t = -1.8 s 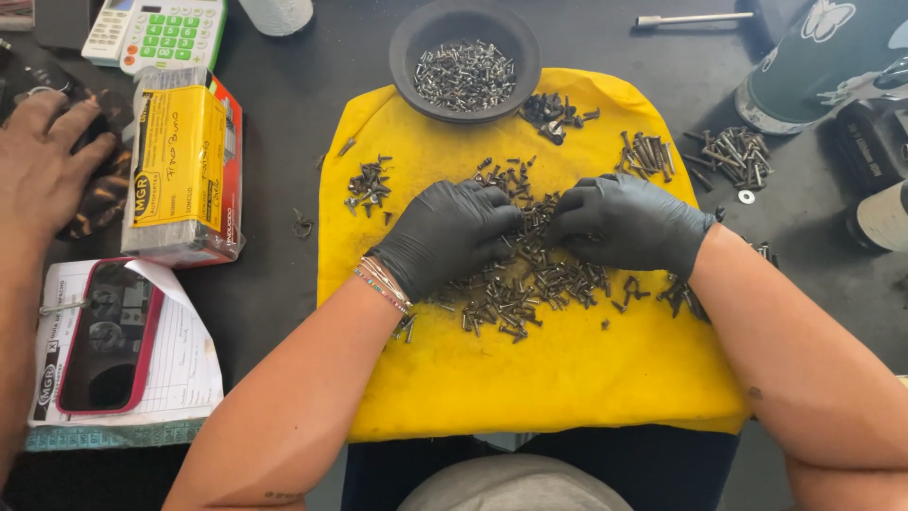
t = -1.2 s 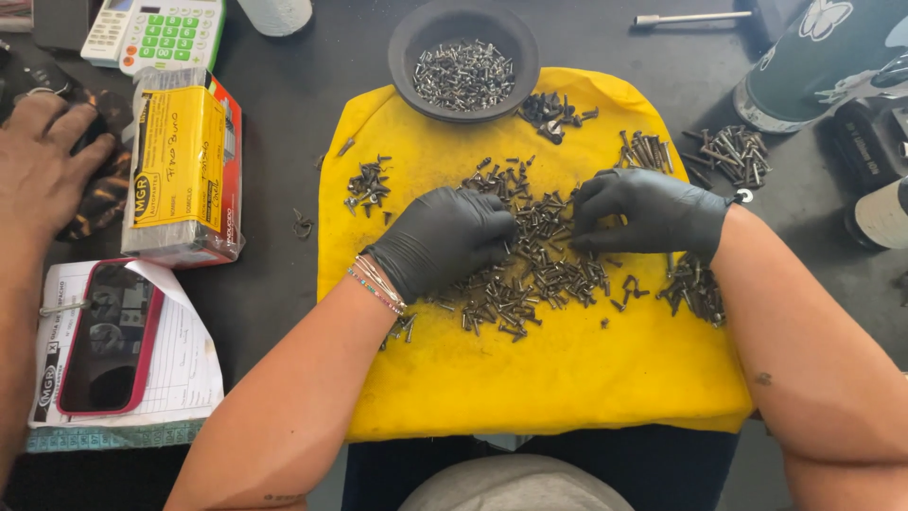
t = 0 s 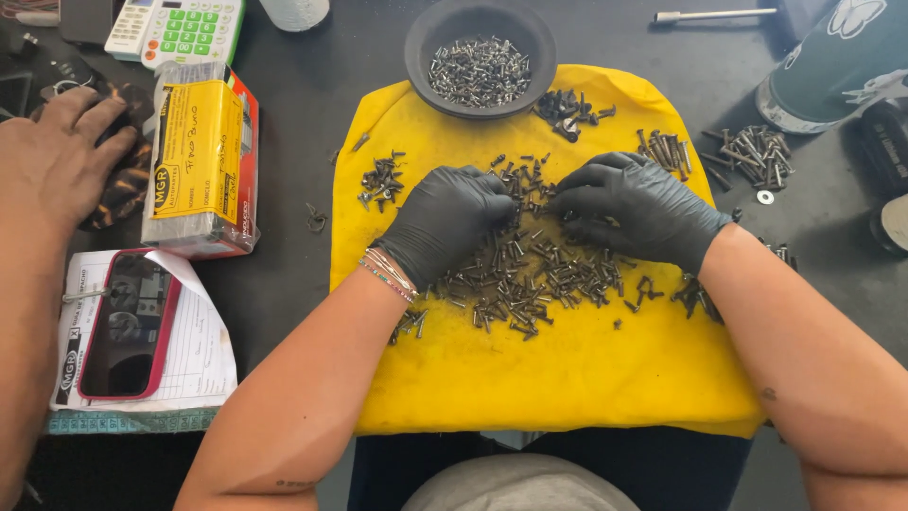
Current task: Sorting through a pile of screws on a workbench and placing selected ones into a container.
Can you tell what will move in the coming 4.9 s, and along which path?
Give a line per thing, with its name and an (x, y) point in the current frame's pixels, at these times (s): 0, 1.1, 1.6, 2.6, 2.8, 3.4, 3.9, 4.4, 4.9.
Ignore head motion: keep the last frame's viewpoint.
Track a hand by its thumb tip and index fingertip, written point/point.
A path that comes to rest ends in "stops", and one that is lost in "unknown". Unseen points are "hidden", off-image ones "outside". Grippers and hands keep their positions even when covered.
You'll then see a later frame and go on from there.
pile of mixed dark screws: (525, 258) (528, 259) (530, 258) (534, 259) (536, 260) (547, 260) (521, 249) (549, 261) (551, 257)
left hand: (506, 220)/(500, 215) (509, 229)/(518, 233) (507, 235)/(522, 198) (524, 210)/(535, 198) (534, 213)/(543, 203) (532, 192)/(536, 190) (466, 77)/(481, 74) (544, 226)/(544, 224) (531, 261)/(541, 259)
right hand: (564, 234)/(555, 213) (580, 220)/(570, 208) (584, 223)/(564, 221) (583, 211)/(562, 202) (579, 208)/(556, 199) (578, 218)/(561, 209) (567, 241)/(562, 231) (578, 241)/(569, 212) (584, 250)/(571, 238)

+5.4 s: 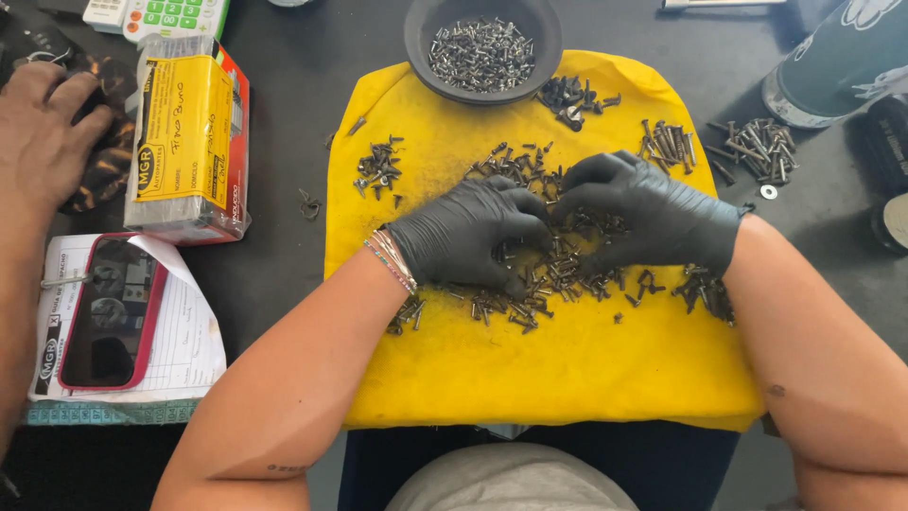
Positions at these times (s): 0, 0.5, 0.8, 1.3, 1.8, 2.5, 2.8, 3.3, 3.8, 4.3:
pile of mixed dark screws: (550, 248) (545, 243) (546, 244) (542, 244) (506, 248) (498, 237) stops
left hand: (525, 284)/(543, 250) (519, 264)/(522, 231) (533, 261)/(522, 234) (538, 233)/(530, 225) (499, 218)/(511, 201) (473, 177)/(480, 176) (458, 164)/(469, 168) (446, 189)/(455, 189) (445, 195)/(458, 185) (445, 176)/(458, 175)
right hand: (581, 272)/(555, 212) (580, 267)/(547, 195) (579, 273)/(546, 203) (581, 272)/(569, 259) (542, 278)/(527, 256) (542, 300)/(516, 263) (547, 300)/(520, 257) stops

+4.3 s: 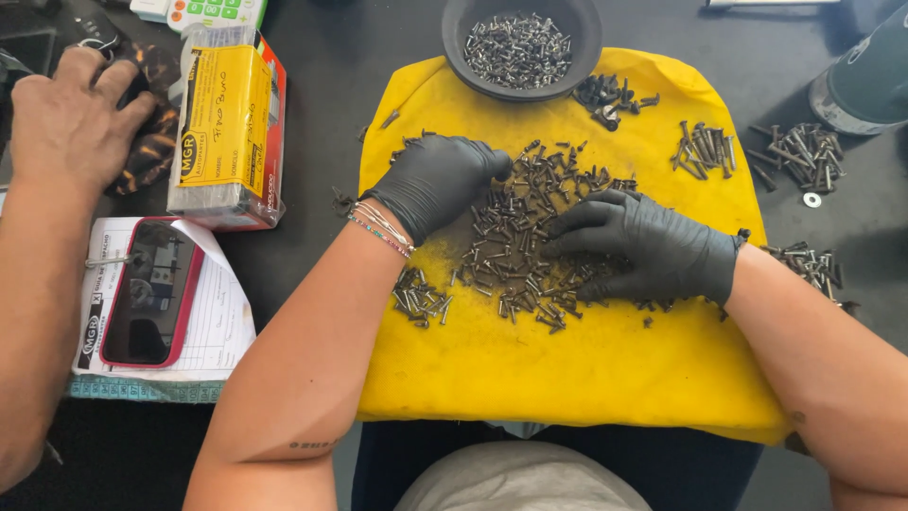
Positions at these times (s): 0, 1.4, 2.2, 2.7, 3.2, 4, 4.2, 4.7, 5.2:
left hand: (476, 172)/(489, 171) (505, 74)/(516, 48) (502, 252)/(507, 243) (530, 175)/(522, 170) (506, 117)/(520, 91) (468, 249)/(488, 237) (469, 246)/(493, 229) (460, 234)/(494, 211) (520, 72)/(538, 59)

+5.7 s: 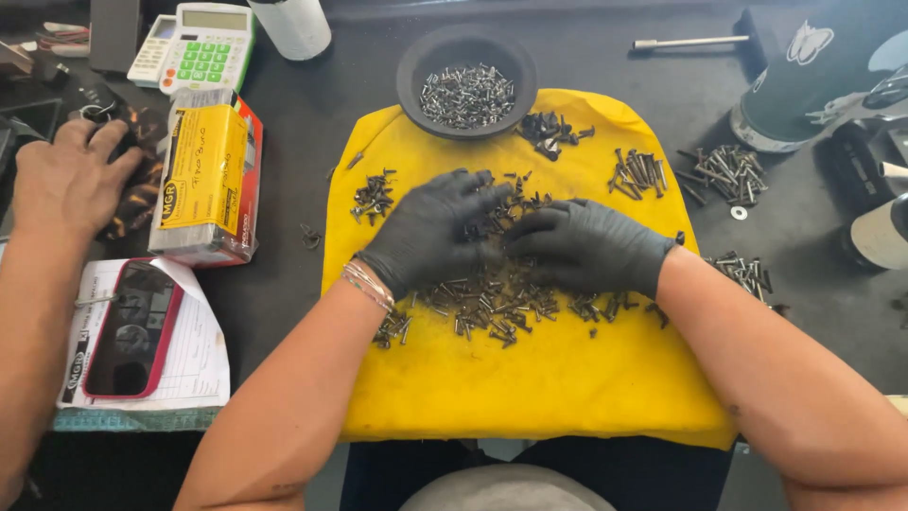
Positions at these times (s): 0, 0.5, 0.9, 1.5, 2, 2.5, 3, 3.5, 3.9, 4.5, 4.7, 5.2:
pile of mixed dark screws: (499, 261) (518, 269) (534, 267) (525, 264) (528, 265) (517, 269) (511, 271) (510, 269) (514, 266) (525, 256) (523, 257) (509, 264)
left hand: (499, 256)/(510, 187) (492, 274)/(507, 218) (501, 285)/(518, 220) (501, 253)/(499, 249) (502, 248)/(498, 245) (498, 243)/(488, 243) (500, 249)/(486, 239) (507, 290)/(497, 264) (506, 300)/(504, 267) (513, 339)/(536, 271) (507, 352)/(537, 274) (463, 353)/(517, 262)
right hand: (525, 286)/(506, 256) (563, 247)/(556, 217) (579, 240)/(587, 224) (568, 255)/(570, 239) (575, 244)/(568, 240) (563, 256)/(548, 248) (546, 280)/(542, 269) (532, 302)/(524, 289) (540, 310)/(539, 292) (545, 291)/(552, 266) (553, 293)/(556, 265) (551, 332)/(539, 282)

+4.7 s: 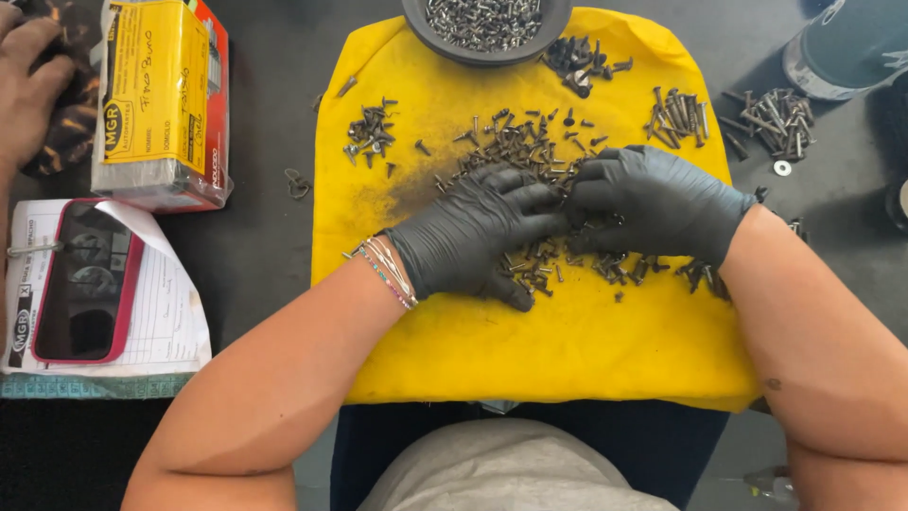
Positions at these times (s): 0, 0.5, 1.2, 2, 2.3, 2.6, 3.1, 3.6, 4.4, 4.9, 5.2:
pile of mixed dark screws: (548, 206) (532, 213) (528, 210) (512, 208) stops
left hand: (527, 313)/(566, 226) (477, 312)/(543, 213) (490, 276)/(534, 176) (439, 261)/(486, 155) (464, 214)/(484, 133) (455, 236)/(485, 138) (450, 252)/(484, 137) (439, 275)/(484, 156) (447, 250)/(476, 136) (448, 264)/(479, 150) (416, 254)/(464, 134)
right hand: (577, 248)/(583, 217) (575, 291)/(564, 236) (593, 249)/(581, 222) stops

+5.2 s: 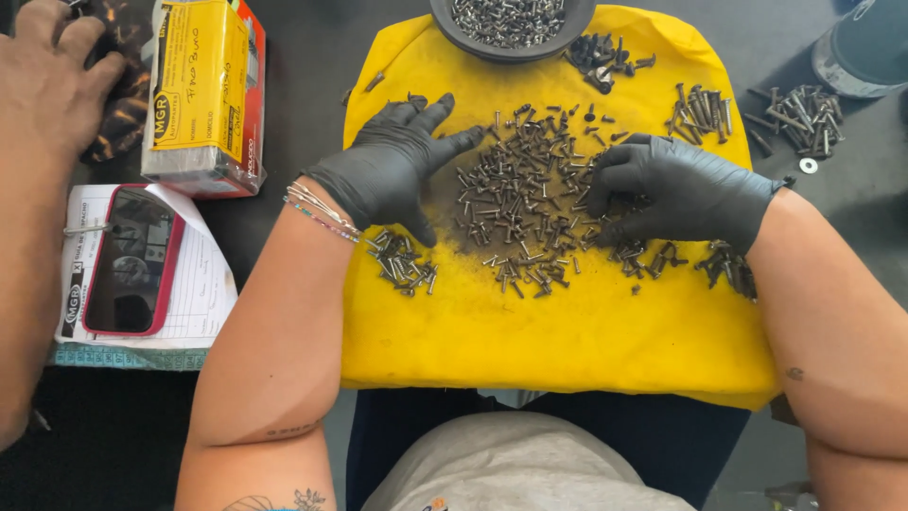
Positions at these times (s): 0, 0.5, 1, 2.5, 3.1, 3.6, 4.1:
pile of mixed dark screws: (528, 197) (558, 207) (575, 200) (563, 205) stops
left hand: (435, 245)/(484, 129) (533, 213)/(545, 178) (559, 262)/(567, 229) (540, 189)/(548, 156) (539, 187)/(545, 162) (537, 186)/(544, 161) (538, 172)/(548, 150)
right hand: (610, 241)/(594, 213) (610, 214)/(601, 185) (626, 205)/(613, 187) (632, 258)/(588, 208) (661, 246)/(601, 189) (655, 269)/(641, 262) (644, 250)/(638, 255)

